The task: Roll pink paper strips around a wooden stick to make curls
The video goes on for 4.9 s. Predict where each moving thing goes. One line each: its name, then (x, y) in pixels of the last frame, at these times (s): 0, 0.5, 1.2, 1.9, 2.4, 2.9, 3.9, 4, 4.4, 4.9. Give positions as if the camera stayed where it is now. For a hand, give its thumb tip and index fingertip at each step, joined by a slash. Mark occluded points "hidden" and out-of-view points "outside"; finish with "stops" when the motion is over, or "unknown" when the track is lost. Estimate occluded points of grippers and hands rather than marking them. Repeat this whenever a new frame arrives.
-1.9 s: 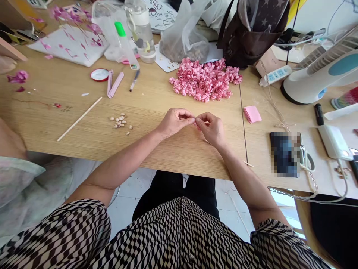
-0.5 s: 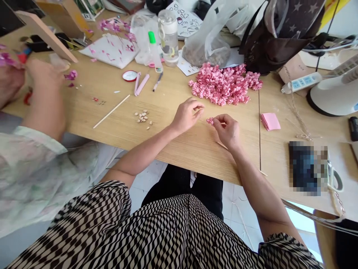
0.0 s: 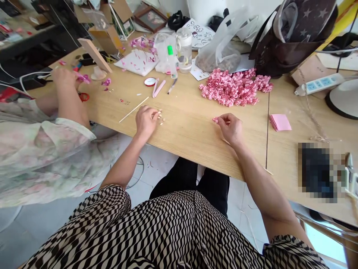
left hand: (160, 113)/(161, 115) (154, 118)/(156, 118) (157, 118)/(159, 121) (196, 126)/(202, 133) unknown

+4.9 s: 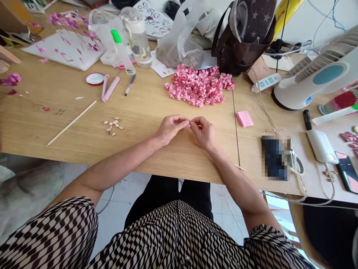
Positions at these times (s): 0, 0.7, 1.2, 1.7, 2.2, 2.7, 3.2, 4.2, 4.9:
small pink paper flower: (189, 125) (188, 124) (189, 125) (189, 124) (187, 127) (187, 126) (187, 125) (184, 132) (193, 125)
left hand: (191, 122)/(190, 122) (190, 120)/(187, 122) (192, 122)/(188, 123) (191, 122)/(189, 124) (189, 124)/(186, 127) (189, 124)/(187, 127) (189, 124)/(187, 125) (188, 129)/(183, 132) (192, 124)/(193, 114)
right hand: (190, 121)/(190, 125) (189, 122)/(188, 125) (190, 123)/(188, 122) (189, 123)/(188, 123) (190, 124)/(188, 127) (190, 124)/(187, 125) (189, 124)/(186, 123) (186, 127)/(185, 130) (193, 119)/(195, 125)

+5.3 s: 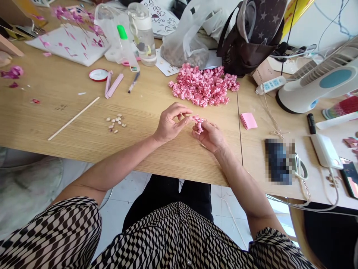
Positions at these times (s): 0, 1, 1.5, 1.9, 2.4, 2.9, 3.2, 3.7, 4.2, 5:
small pink paper flower: (198, 124) (197, 124) (197, 124) (195, 124) (194, 124) (192, 126) (192, 125) (190, 128) (190, 129) (188, 132)
left hand: (194, 118)/(193, 115) (195, 122)/(195, 120) (193, 116)/(190, 118) (193, 117)/(191, 113) (195, 120)/(194, 120) (193, 122)/(192, 124) (193, 122)/(191, 124) (194, 126)/(193, 128) (194, 128)/(192, 131) (193, 130)/(190, 132)
right hand: (199, 120)/(201, 125) (197, 121)/(198, 121) (197, 122)/(198, 121) (196, 123)/(196, 123) (193, 121)/(194, 125) (193, 123)/(193, 127) (193, 124)/(192, 126) (192, 126)/(191, 126) (190, 128)/(189, 127) (188, 129)/(190, 131)

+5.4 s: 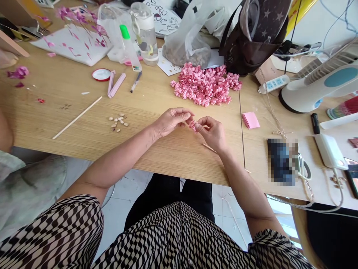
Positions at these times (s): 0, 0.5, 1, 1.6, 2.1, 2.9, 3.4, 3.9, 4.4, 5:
small pink paper flower: (192, 124) (194, 127) (192, 126) (192, 127) (191, 132) (193, 123) stops
left hand: (193, 116)/(194, 117) (196, 124)/(195, 125) (195, 123)/(193, 125) (196, 124)/(193, 126) (196, 131)/(192, 134) (194, 117)/(194, 118) (197, 121)/(198, 120) (196, 121)/(197, 119) (197, 125)/(196, 125) (195, 122)/(197, 121)

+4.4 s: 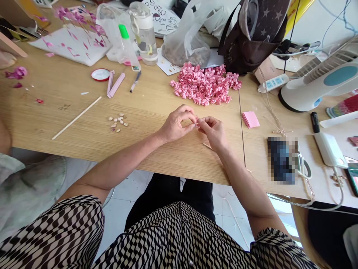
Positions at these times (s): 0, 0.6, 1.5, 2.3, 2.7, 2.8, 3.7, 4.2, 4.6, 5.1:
small pink paper flower: (197, 124) (195, 124) (194, 126) (193, 127) (192, 131) (192, 131) (191, 134) (195, 123) stops
left hand: (197, 124)/(196, 124) (195, 122)/(197, 121) (194, 124)/(193, 124) (195, 125)/(193, 125) (194, 130)/(193, 130) (194, 130)/(193, 130) (194, 132)/(195, 128) (197, 119)/(198, 118) (195, 122)/(194, 124) (195, 125)/(194, 124)
right hand: (197, 118)/(199, 124) (195, 120)/(197, 125) (195, 124)/(195, 127) (194, 124)/(195, 126) (193, 127)/(194, 129) (193, 127)/(193, 131) (190, 131)/(192, 133) (194, 121)/(197, 126) stops

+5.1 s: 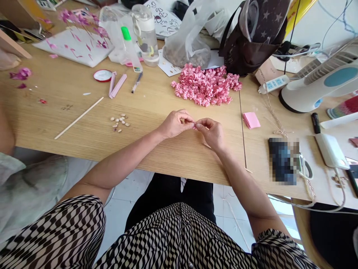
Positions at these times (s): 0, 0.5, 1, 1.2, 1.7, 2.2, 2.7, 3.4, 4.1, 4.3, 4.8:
small pink paper flower: (195, 126) (195, 125) (195, 124) (195, 120) stops
left hand: (196, 125)/(195, 125) (195, 123)/(194, 124) (196, 123)/(195, 124) (195, 119)/(195, 121) (195, 117)/(196, 117) (196, 116)/(199, 114) (197, 116)/(198, 115) (197, 117)/(197, 118) (197, 118)/(195, 120) (197, 117)/(196, 118) (198, 117)/(197, 118)
right hand: (195, 124)/(196, 126) (195, 123)/(195, 126) (197, 124)/(197, 127) (198, 121)/(198, 122) (198, 121)/(198, 123) (198, 121)/(199, 122) (194, 124)/(193, 122) (198, 123)/(193, 120) (198, 122)/(196, 120) (198, 123)/(193, 119) (200, 120)/(198, 118)

